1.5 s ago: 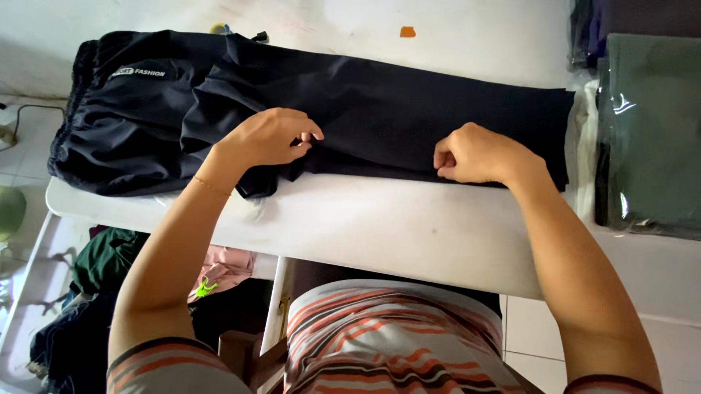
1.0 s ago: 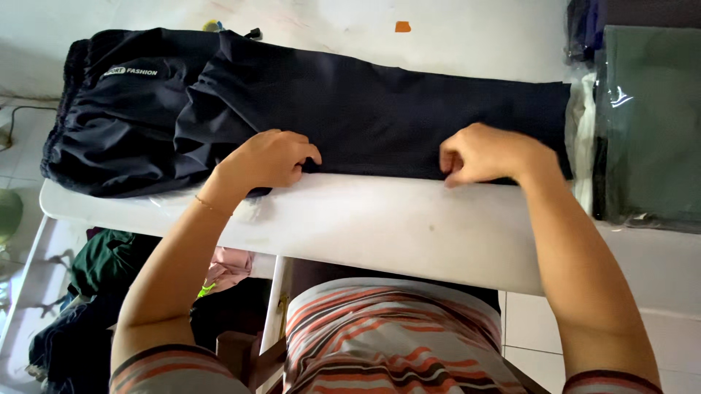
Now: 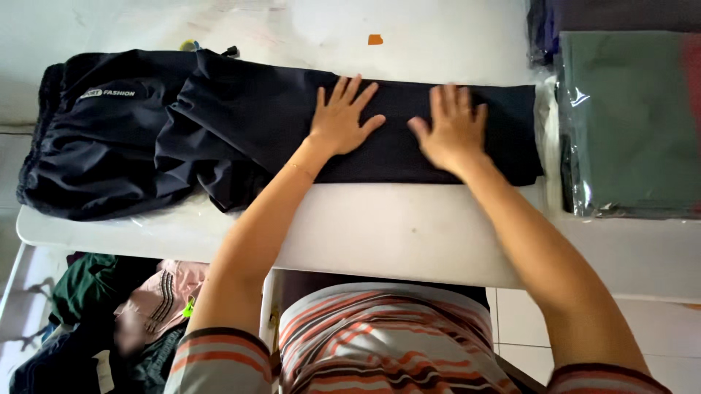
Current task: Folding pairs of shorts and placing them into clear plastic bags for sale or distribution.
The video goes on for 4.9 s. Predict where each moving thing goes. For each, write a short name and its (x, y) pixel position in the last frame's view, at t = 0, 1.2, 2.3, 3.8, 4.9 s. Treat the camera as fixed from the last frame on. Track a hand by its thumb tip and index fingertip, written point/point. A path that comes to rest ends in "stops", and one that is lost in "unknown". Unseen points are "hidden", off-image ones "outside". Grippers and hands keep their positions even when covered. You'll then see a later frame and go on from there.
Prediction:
dark navy sport pants: (283, 123) (275, 126) (263, 130) (254, 127) (251, 129)
left hand: (381, 115)/(371, 82) (524, 186)/(531, 187) (403, 144)/(391, 116) (346, 145)/(334, 124) (341, 153)/(326, 122)
right hand: (420, 114)/(445, 86) (504, 109)/(518, 87) (428, 50)/(428, 49) (390, 94)/(392, 73) (423, 193)/(417, 134)

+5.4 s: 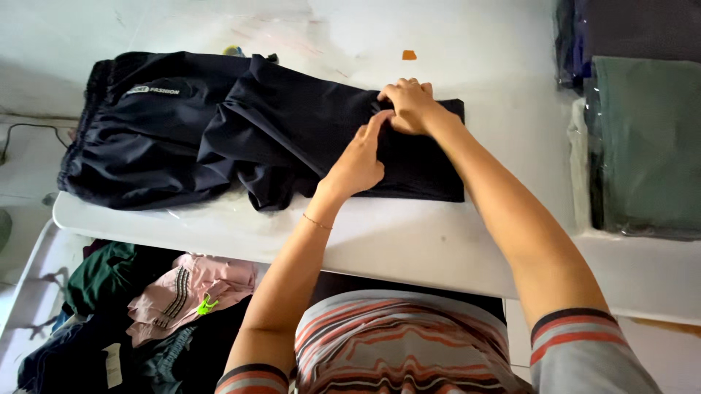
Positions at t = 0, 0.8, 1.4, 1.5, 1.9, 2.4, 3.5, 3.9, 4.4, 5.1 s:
dark navy sport pants: (287, 134) (287, 132) (296, 131) (302, 126) (305, 130) (311, 130) (310, 139) (313, 149) (312, 150) (310, 133)
left hand: (372, 169)/(391, 114) (361, 144)/(346, 107) (226, 118)/(215, 111) (228, 121)/(219, 113) (326, 156)/(333, 138) (321, 161)/(326, 156) (310, 104)/(308, 85) (303, 96)/(287, 116) (310, 105)/(303, 102) (335, 81)/(330, 74)
right hand: (392, 117)/(386, 103) (448, 113)/(476, 116) (521, 139)/(540, 129) (543, 148)/(567, 124) (475, 148)/(487, 141) (432, 189)/(429, 183) (513, 119)/(503, 107) (517, 121)/(511, 121) (514, 116)/(522, 115) (520, 109)/(530, 87)

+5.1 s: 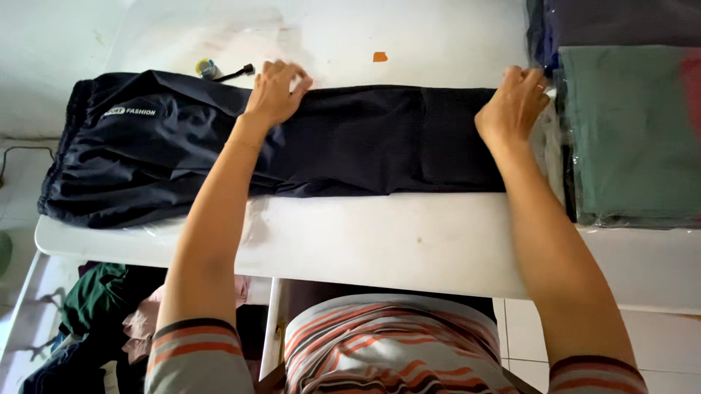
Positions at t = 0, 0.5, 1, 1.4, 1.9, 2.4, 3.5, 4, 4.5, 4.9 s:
left hand: (312, 89)/(307, 82) (319, 86)/(311, 83) (304, 108)/(291, 97) (304, 84)/(287, 71) (293, 80)/(294, 63) (293, 191)/(295, 170) (387, 173)/(388, 157) (390, 120)/(378, 92) (320, 93)/(301, 74) (307, 181)/(311, 171)
right hand: (498, 105)/(506, 83) (467, 103)/(487, 99) (467, 105)/(486, 100) (466, 105)/(481, 101) (467, 105)/(486, 100) (420, 196)/(415, 165) (510, 95)/(522, 96) (453, 100)/(477, 79) (475, 111)/(498, 87) (443, 131)/(455, 130)

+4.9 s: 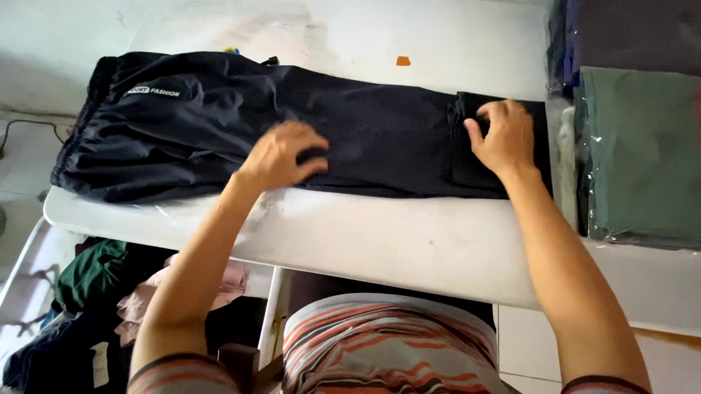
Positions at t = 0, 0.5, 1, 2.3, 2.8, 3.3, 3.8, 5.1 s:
dark navy sport pants: (301, 126) (297, 122) (289, 126) (253, 127) (268, 130) (364, 132) (359, 130) (344, 129)
left hand: (319, 174)/(324, 165) (503, 196)/(507, 195) (533, 188)/(546, 186) (383, 195)/(382, 170) (440, 194)/(446, 184) (240, 132)/(225, 132) (198, 129)/(164, 147) (109, 67)/(112, 52)
right hand: (455, 138)/(466, 138) (523, 109)/(520, 113) (535, 100)/(553, 100) (403, 95)/(427, 100) (451, 104)/(456, 88) (484, 107)/(504, 86) (466, 113)/(480, 95) (458, 113)/(473, 94)

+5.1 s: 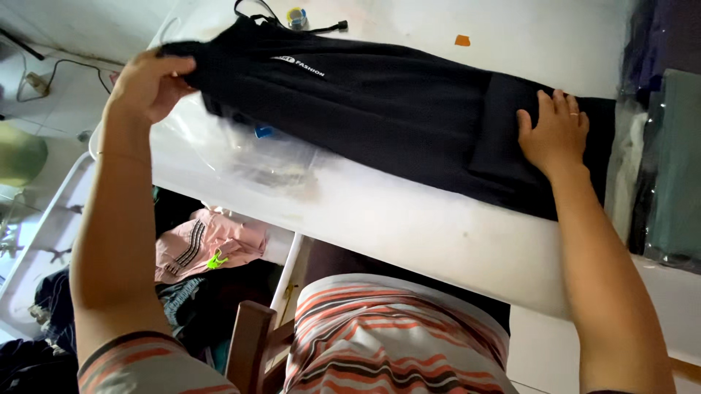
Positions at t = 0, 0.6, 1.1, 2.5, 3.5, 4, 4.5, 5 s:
dark navy sport pants: (400, 113) (410, 111) (407, 114) (413, 122) (413, 115) (410, 114) (410, 116) (400, 122)
left hand: (177, 17)/(180, 1) (214, 37)/(202, 5) (221, 87)/(209, 100) (265, 36)/(267, 17) (238, 75)/(220, 90) (218, 75)/(202, 64) (321, 61)/(318, 37) (410, 96)/(414, 67)

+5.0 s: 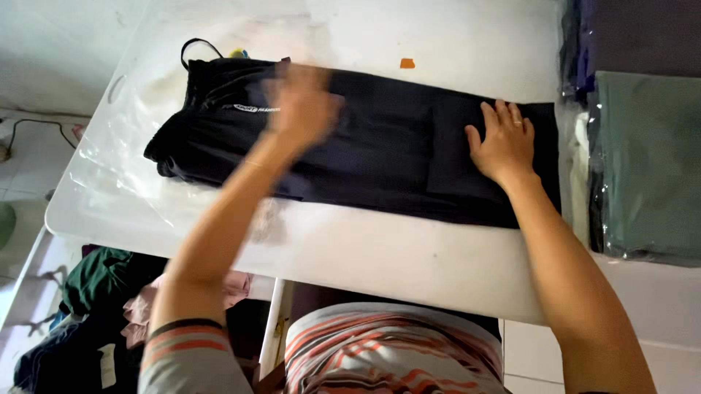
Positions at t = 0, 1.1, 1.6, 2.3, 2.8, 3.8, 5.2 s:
dark navy sport pants: (361, 142) (346, 134) (342, 132) (307, 141) (299, 137) (291, 139) (290, 137)
left hand: (368, 116)/(367, 88) (503, 201)/(516, 182) (558, 218)/(557, 211) (374, 150)/(388, 132) (277, 177)/(273, 160) (405, 163)/(384, 117) (408, 162)/(384, 114)
right hand: (470, 124)/(486, 101) (513, 93)/(511, 97) (528, 114)/(556, 106) (411, 30)/(415, 33) (390, 82)/(413, 79) (415, 75)/(417, 76) (412, 70)/(412, 67)

